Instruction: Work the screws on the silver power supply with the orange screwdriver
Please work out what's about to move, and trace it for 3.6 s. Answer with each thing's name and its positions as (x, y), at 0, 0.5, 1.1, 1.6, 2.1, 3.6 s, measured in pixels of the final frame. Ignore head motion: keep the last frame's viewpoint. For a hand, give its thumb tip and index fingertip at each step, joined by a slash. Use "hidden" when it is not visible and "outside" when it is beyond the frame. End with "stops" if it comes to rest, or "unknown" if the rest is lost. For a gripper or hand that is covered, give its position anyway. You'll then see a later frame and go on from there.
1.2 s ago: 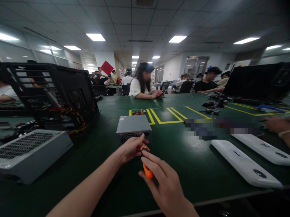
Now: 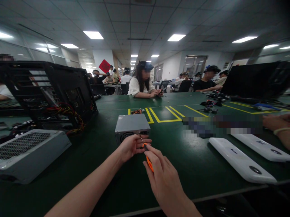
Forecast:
orange and black screwdriver: (149, 160) (145, 157) (148, 161) (149, 159) (148, 166) (156, 158)
right hand: (149, 161)/(145, 153) (142, 164)/(132, 157) (146, 168)/(140, 164) (147, 169)/(142, 167) (148, 171)/(143, 161) (149, 160)/(149, 154)

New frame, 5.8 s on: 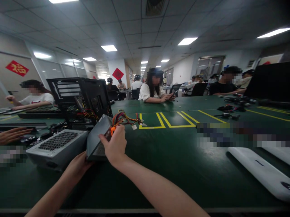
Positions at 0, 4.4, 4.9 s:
orange and black screwdriver: (113, 130) (111, 112) (86, 128)
silver power supply with plain top: (100, 139) (82, 119) (61, 142)
bundle of multicolored power cables: (125, 119) (110, 104) (99, 120)
left hand: (93, 154)/(96, 150) (55, 124)/(55, 122) (28, 152)/(28, 150)
right hand: (100, 135)/(114, 128) (103, 111)/(112, 107) (75, 128)/(84, 123)

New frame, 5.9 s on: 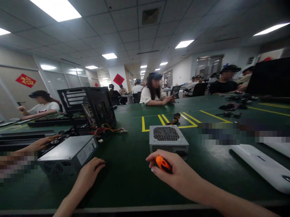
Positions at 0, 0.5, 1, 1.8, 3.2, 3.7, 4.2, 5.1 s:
orange and black screwdriver: (163, 164) (185, 148) (172, 133) (171, 131) (171, 132) (187, 124) (195, 162) (204, 162)
silver power supply with honeycomb grille: (168, 140) (167, 140) (159, 132) (156, 131) (157, 131) (159, 130) stops
bundle of multicolored power cables: (106, 129) (106, 129) (106, 129) (106, 129) hidden hidden (124, 126) (125, 128)
left hand: (104, 164)/(106, 164) (107, 153)/(106, 152) (107, 152)/(106, 151) (144, 133)/(147, 129) unknown
right hand: (155, 169)/(148, 163) (184, 150)/(178, 141) (170, 136)/(166, 130) (169, 132)/(165, 128) (169, 134)/(165, 128) (179, 125)/(179, 121) (186, 160)/(185, 153) (194, 159)/(194, 156)

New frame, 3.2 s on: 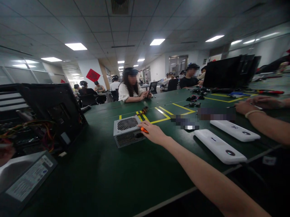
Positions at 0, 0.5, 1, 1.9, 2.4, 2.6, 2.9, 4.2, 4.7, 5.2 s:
orange and black screwdriver: (144, 130) (156, 119) (164, 158) (171, 157) (171, 157) (172, 156) (176, 154) (165, 158) (168, 154) (169, 154)
bundle of multicolored power cables: hidden hidden (86, 133) (87, 135) (78, 137) (78, 137) hidden (69, 139) stops
right hand: (142, 131)/(138, 126) (148, 122)/(149, 118) (156, 158)/(155, 151) (163, 156)/(162, 153) (164, 154)/(163, 153) (163, 155)/(163, 153) (168, 152)/(167, 150) (163, 159)/(160, 154) (167, 157)/(164, 153) (168, 157)/(167, 152)

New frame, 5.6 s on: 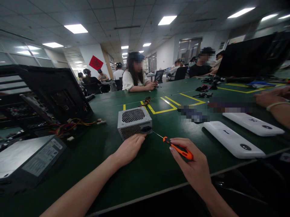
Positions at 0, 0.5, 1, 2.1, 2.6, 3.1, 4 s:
orange and black screwdriver: (175, 146) (180, 163) (171, 168) (161, 160) (165, 153) (165, 151) (163, 150)
left hand: (143, 144)/(147, 140) (145, 136)/(145, 138) (145, 137)/(147, 139) (144, 136)/(146, 136) (148, 135)/(151, 132) stops
right hand: (174, 149)/(172, 145) (181, 166)/(179, 160) (172, 173)/(167, 169) (163, 169)/(154, 164) (167, 160)/(159, 155) (167, 158)/(158, 153) (166, 158)/(158, 152)

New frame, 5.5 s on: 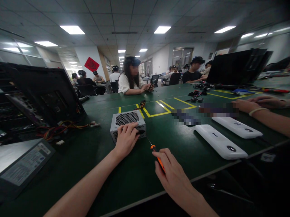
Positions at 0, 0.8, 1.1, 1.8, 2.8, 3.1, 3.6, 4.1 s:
orange and black screwdriver: (157, 156) (157, 157) (156, 155) (156, 156) (153, 156) (151, 147) (148, 142) (151, 141)
silver power supply with honeycomb grille: (128, 125) (127, 125) (127, 125) (127, 125) (126, 125) (123, 125) stops
left hand: (138, 135)/(139, 133) (138, 135)/(137, 133) (137, 135)/(137, 133) (138, 135)/(138, 132) (138, 134)/(138, 132) (133, 134)/(133, 130) (130, 134)/(132, 131) (125, 132)/(128, 129)
right hand: (160, 162)/(153, 155) (160, 163)/(152, 157) (160, 163)/(153, 157) (158, 162)/(151, 151) (156, 163)/(149, 152) (151, 149)/(146, 145) (142, 143)/(145, 144) (147, 142)/(144, 143)

